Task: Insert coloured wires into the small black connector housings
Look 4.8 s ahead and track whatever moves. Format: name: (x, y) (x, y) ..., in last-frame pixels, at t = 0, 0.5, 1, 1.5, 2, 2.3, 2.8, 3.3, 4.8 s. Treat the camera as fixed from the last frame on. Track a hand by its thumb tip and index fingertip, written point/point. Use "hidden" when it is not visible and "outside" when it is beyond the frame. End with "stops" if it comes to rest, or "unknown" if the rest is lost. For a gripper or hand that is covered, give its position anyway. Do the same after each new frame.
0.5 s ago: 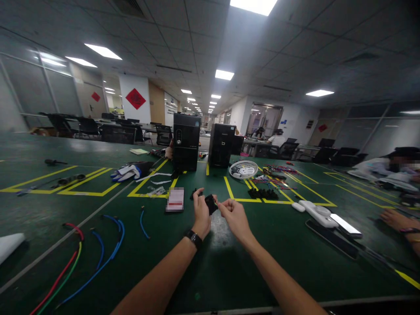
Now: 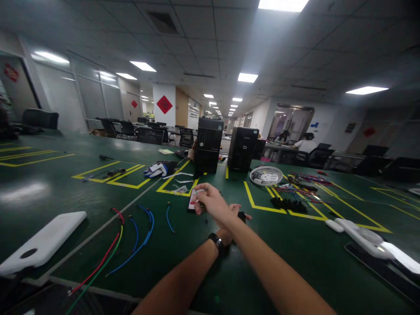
black connector housing: (232, 211) (231, 215) (235, 204) (229, 199) (229, 200) (229, 200) (225, 197) (225, 198) (228, 197)
short yellow wire: (195, 199) (162, 220) stops
right hand: (197, 194)/(198, 189) (227, 216)/(219, 202) (234, 206)/(232, 196) (229, 203)/(227, 192) (228, 204)/(227, 191) (228, 204)/(227, 189) (221, 203)/(223, 186) (221, 202)/(223, 187) (139, 214)/(158, 202)

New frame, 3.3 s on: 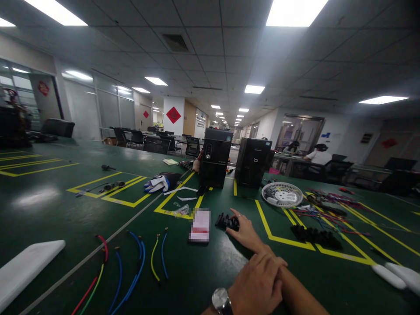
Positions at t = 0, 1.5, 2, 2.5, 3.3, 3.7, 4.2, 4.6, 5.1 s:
black connector housing: (299, 232) (299, 232) (299, 232) (299, 232) (301, 233) (290, 230) (231, 230) (237, 240) (239, 242)
red wire: (97, 277) (97, 277) (82, 274) (227, 246) (327, 279) (366, 254) (312, 294) (301, 288) (303, 291)
long blue wire: (131, 289) (131, 289) hidden hidden outside outside stops
green and yellow wire: (97, 285) (97, 285) outside hidden hidden outside stops
right hand: (229, 230)/(231, 210) (123, 251)/(152, 229) (107, 278)/(102, 270) (256, 256)/(238, 241) (347, 293)/(336, 279) (372, 244)/(363, 245) (254, 246)/(254, 261) (249, 247)/(253, 266) (251, 248)/(255, 268)

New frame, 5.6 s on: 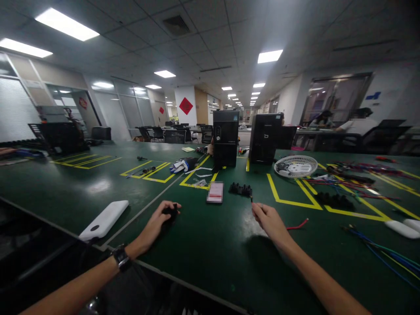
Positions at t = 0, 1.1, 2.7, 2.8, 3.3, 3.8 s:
black connector housing: (171, 211) (245, 205) (241, 209) (240, 203) (225, 193) (218, 182)
red wire: (294, 227) (297, 230) (302, 237) (302, 243) (297, 255) (172, 213)
left hand: (171, 216)/(173, 210) (244, 208)/(248, 195) (240, 194)/(238, 189) (239, 194)/(237, 187) (220, 186)/(215, 180) (212, 167)/(212, 161)
right hand: (251, 205)/(254, 218) (252, 208)/(253, 220) (253, 212)/(251, 226) (253, 212)/(248, 223) (251, 221)/(246, 229) (220, 193)/(214, 180)

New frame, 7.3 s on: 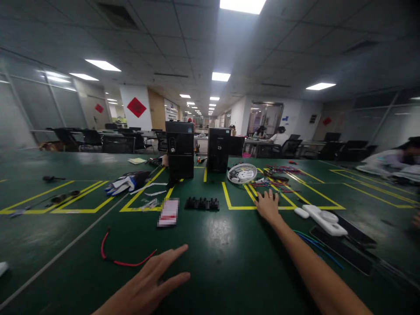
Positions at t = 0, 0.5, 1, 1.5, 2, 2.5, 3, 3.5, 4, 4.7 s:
black connector housing: (264, 200) (228, 214) (220, 239) (221, 241) (217, 241) (212, 238) (212, 237) (209, 235) (196, 227) (193, 225)
long blue wire: (318, 248) (318, 248) (315, 256) (316, 249) (311, 246) (306, 242) (303, 236) (276, 237) (241, 289) (212, 274)
green and yellow wire: (323, 263) (323, 263) hidden hidden hidden (318, 247) (290, 245) (263, 243) stops
left hand: (164, 282)/(192, 276) (214, 215)/(218, 216) (217, 222)/(223, 219) (217, 223)/(224, 222) (215, 221)/(223, 224) (211, 217)/(219, 220) (209, 217)/(218, 219) (207, 215)/(216, 218) (197, 212)/(206, 209) (195, 210)/(203, 206)
right hand: (258, 201)/(259, 196) (232, 218)/(226, 210) (299, 236)/(293, 232) (305, 233)/(303, 232) (285, 223)/(283, 221) (294, 202)/(293, 204) (290, 178)/(287, 181) (256, 205)/(255, 204) (212, 218)/(212, 230) (225, 203)/(223, 207)

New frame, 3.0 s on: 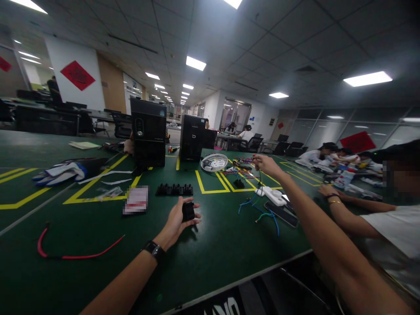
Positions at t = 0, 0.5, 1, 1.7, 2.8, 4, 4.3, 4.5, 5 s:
black connector housing: (188, 211) (187, 210) (177, 204) (174, 202) (177, 201) (180, 202) (182, 203) stops
long blue wire: (259, 206) (241, 210) (214, 247) (190, 237) (186, 213) (192, 204) (193, 206) (189, 212) (189, 207)
green and yellow wire: (252, 213) (224, 214) stops
left hand: (184, 197)/(192, 199) (182, 195)/(191, 199) (171, 194)/(181, 191) (169, 191)/(178, 188) (175, 193)/(185, 187) (177, 195)/(186, 188) (179, 197)/(190, 191) (178, 197)/(188, 193) (178, 200)/(188, 197)
right hand: (254, 163)/(252, 165) (226, 187)/(225, 186) (187, 196)/(187, 208) (202, 180)/(199, 184) (184, 199)/(187, 208) (186, 201)/(190, 204) (187, 202)/(194, 207) stops

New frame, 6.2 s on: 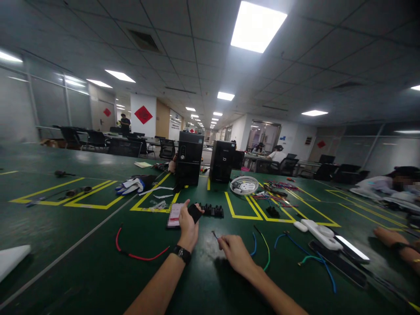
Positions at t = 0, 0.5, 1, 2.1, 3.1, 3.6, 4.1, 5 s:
black connector housing: (194, 213) (214, 239) (205, 223) (231, 209) stops
black connector housing: (273, 212) (273, 212) (273, 212) (273, 212) (268, 208) (264, 211) (220, 230) (209, 221)
long blue wire: (217, 238) (167, 210) (113, 242) stops
green and yellow wire: (268, 249) (268, 249) (268, 249) (268, 249) (268, 249) (268, 249) (268, 249) (256, 232)
left hand: (192, 204)/(193, 199) (217, 215)/(221, 219) unknown
right hand: (220, 233)/(220, 245) (142, 200)/(146, 207) (202, 219)/(195, 208) (233, 215)/(228, 204) (268, 210)/(264, 206) (263, 212)/(261, 206) (235, 220)/(233, 213) (224, 219)/(224, 225)

